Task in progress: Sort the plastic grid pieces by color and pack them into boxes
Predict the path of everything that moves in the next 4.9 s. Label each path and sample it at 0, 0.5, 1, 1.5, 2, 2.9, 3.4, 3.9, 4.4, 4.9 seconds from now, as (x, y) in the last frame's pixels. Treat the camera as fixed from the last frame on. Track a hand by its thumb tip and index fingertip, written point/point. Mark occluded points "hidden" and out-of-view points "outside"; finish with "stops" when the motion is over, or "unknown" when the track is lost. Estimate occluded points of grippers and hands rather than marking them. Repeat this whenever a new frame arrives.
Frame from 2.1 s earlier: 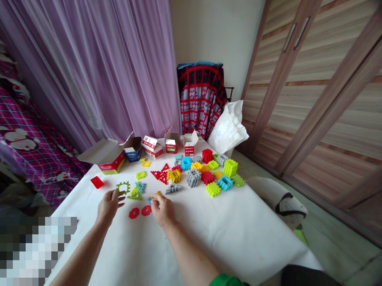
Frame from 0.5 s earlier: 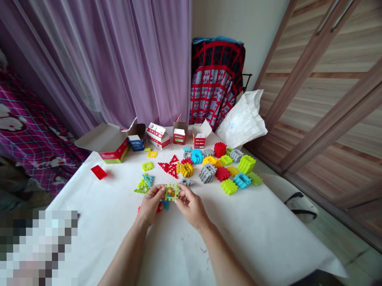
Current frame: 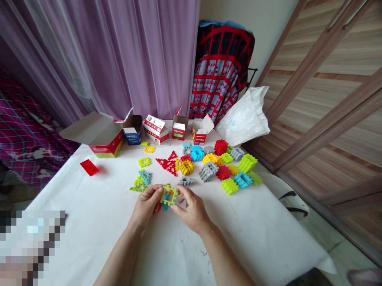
thin green square frame piece: (169, 195) (172, 193) (175, 189) (178, 187) (176, 193) (180, 161) (169, 146) (173, 147) stops
left hand: (165, 188)/(165, 190) (168, 191)/(166, 190) (151, 184)/(155, 186) (128, 182)/(136, 182) (126, 183)/(134, 182) (118, 184)/(128, 183) (116, 181)/(127, 180) stops
right hand: (175, 205)/(174, 186) (174, 204)/(177, 186) (176, 201)/(181, 186) (178, 198)/(184, 184) (178, 203)/(182, 192) (180, 165)/(186, 157) (168, 149)/(175, 145) (171, 149)/(179, 147) (177, 150)/(173, 149) (173, 149)/(172, 148)

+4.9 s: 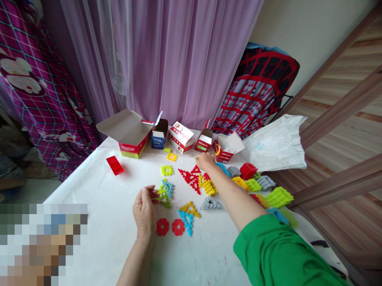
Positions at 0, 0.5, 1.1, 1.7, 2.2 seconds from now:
lime green square grid piece: (167, 170) (165, 169) (167, 171) (167, 176) (182, 170)
right hand: (197, 161)/(195, 160) (161, 175)/(169, 166) (169, 180)/(171, 171) (166, 182)/(169, 173) (184, 177)/(182, 163)

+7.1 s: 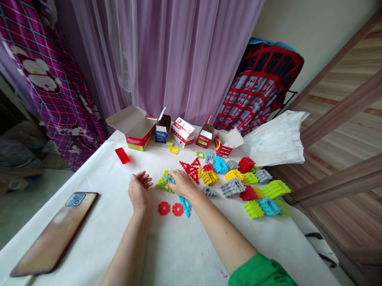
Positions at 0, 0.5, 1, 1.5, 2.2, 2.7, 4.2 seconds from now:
pale blue triangle piece: (171, 180) (179, 182) (179, 182) (179, 182) hidden hidden hidden
bright blue triangle piece: (186, 205) (186, 205) (185, 205) (183, 189) (178, 180) (179, 173) (180, 173)
right hand: (170, 183)/(167, 176) (189, 178)/(182, 173) (187, 208)/(186, 205) (186, 195)/(185, 195) (183, 183)/(182, 182) (185, 175)/(183, 172) (199, 171)/(199, 166)

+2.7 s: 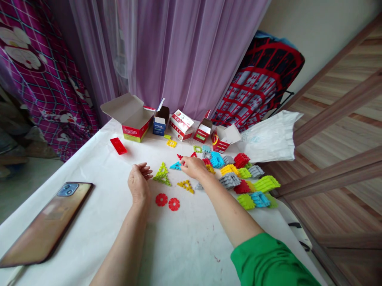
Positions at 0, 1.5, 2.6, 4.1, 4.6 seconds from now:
yellow triangle piece: (186, 186) (186, 186) (186, 186) (186, 176) hidden
yellow triangle piece: (198, 166) (198, 166) (196, 157) hidden hidden
left hand: (135, 163)/(145, 165) (136, 163)/(145, 165) (135, 163)/(145, 165) (133, 164)/(143, 165) (124, 165)/(135, 164)
right hand: (183, 168)/(181, 166) (197, 165)/(197, 160) (194, 161)/(197, 159) (190, 179)/(189, 178) (167, 185)/(169, 179)

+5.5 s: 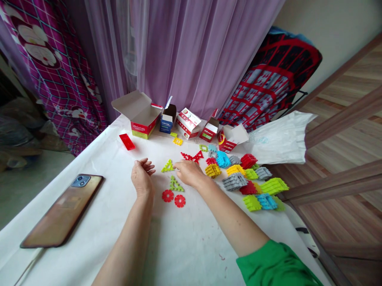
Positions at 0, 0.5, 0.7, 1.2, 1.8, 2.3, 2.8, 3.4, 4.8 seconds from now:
green triangle piece: (176, 185) (176, 185) (176, 185) (176, 185) (176, 185) (177, 185) (169, 166) (165, 164) (167, 169)
right hand: (177, 172)/(173, 170) (167, 169)/(165, 166) (167, 167)/(165, 167) (174, 168)/(171, 168) (174, 180)/(171, 182) (178, 182)/(178, 179) (175, 166)/(176, 166) (169, 163)/(169, 161) (171, 172)/(170, 170)

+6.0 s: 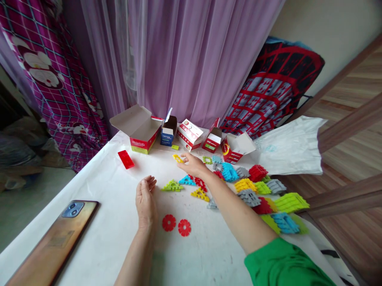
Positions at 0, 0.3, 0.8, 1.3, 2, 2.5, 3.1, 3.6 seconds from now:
yellow square frame piece: (178, 159) (180, 173) (176, 179) (178, 182) (211, 208) (238, 230) (247, 244) (238, 238)
left hand: (144, 179)/(150, 178) (148, 179)/(157, 176) (153, 177)/(161, 175) (150, 178)/(158, 176) (209, 211)/(197, 198) (238, 229)/(221, 224) (254, 243)/(234, 241) (244, 229)/(229, 226)
right hand: (178, 164)/(180, 157) (179, 181)/(182, 170) (174, 186)/(178, 176) (179, 192)/(182, 178) (214, 218)/(207, 211) (237, 241)/(237, 217) (241, 253)/(244, 234) (246, 246)/(243, 219)

